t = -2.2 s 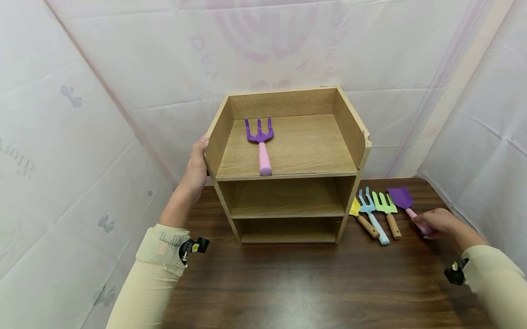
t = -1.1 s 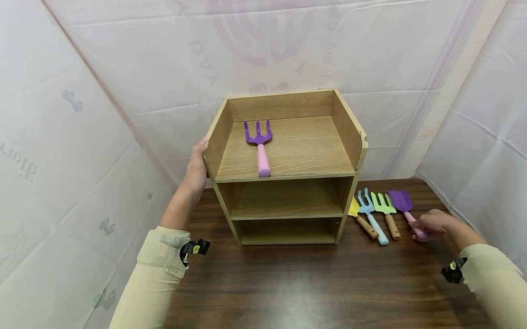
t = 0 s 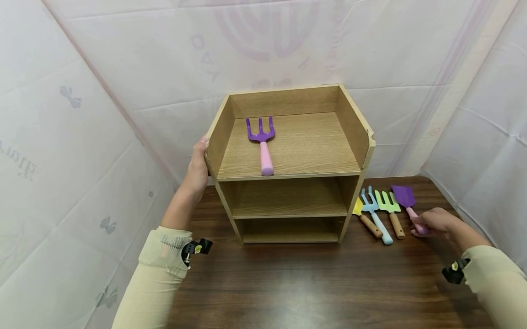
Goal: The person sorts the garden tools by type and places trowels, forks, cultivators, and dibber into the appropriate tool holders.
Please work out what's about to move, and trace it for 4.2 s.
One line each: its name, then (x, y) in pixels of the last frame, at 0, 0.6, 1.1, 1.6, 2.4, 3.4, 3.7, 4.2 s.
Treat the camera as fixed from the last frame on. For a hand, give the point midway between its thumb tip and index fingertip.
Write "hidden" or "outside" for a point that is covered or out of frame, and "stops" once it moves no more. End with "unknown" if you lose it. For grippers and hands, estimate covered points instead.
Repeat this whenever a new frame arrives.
purple trowel with pink handle: (409, 208) (413, 203) (414, 196) (410, 188) (397, 168) (386, 157) (385, 156) (391, 157)
right hand: (408, 223) (411, 220) (410, 212) (408, 202) (399, 187) (388, 179) stops

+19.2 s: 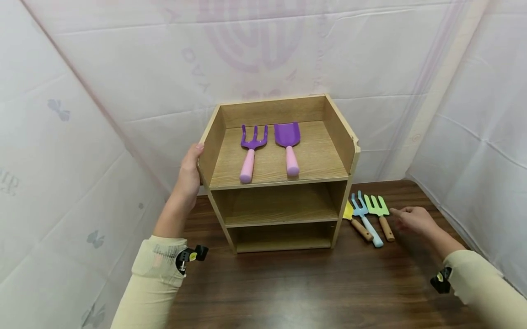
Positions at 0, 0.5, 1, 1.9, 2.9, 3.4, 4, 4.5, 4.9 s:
green garden fork with wooden handle: (381, 217) (382, 216) (381, 217) (383, 218) (386, 218) (386, 219) (386, 194) (384, 169) (383, 158)
right hand: (389, 214) (384, 226) (381, 231) (383, 234) (384, 235) (384, 231) (380, 209) (379, 187) (377, 177)

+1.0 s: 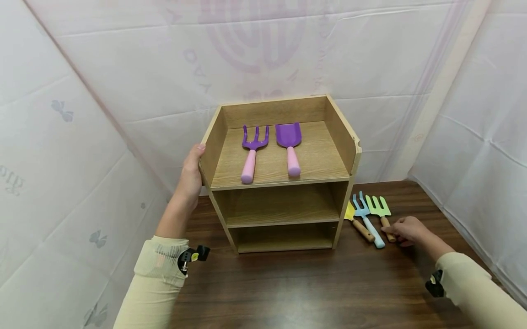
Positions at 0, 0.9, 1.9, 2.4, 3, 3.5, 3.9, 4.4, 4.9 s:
green garden fork with wooden handle: (383, 218) (385, 219) (387, 219) (388, 219) (388, 194) (386, 169) (385, 159) (386, 144) (384, 138)
right hand: (383, 232) (384, 235) (385, 235) (385, 231) (382, 210) (380, 188) (379, 177) (379, 165) (377, 162)

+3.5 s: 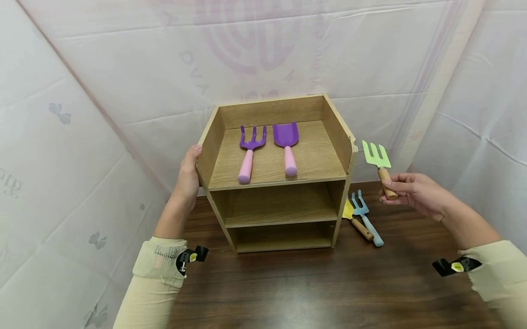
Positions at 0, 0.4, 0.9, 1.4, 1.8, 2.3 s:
green garden fork with wooden handle: (381, 168) (379, 157) (380, 143) (376, 137) (365, 141) (353, 144)
right hand: (378, 186) (375, 176) (375, 164) (373, 161) (363, 167) (349, 170)

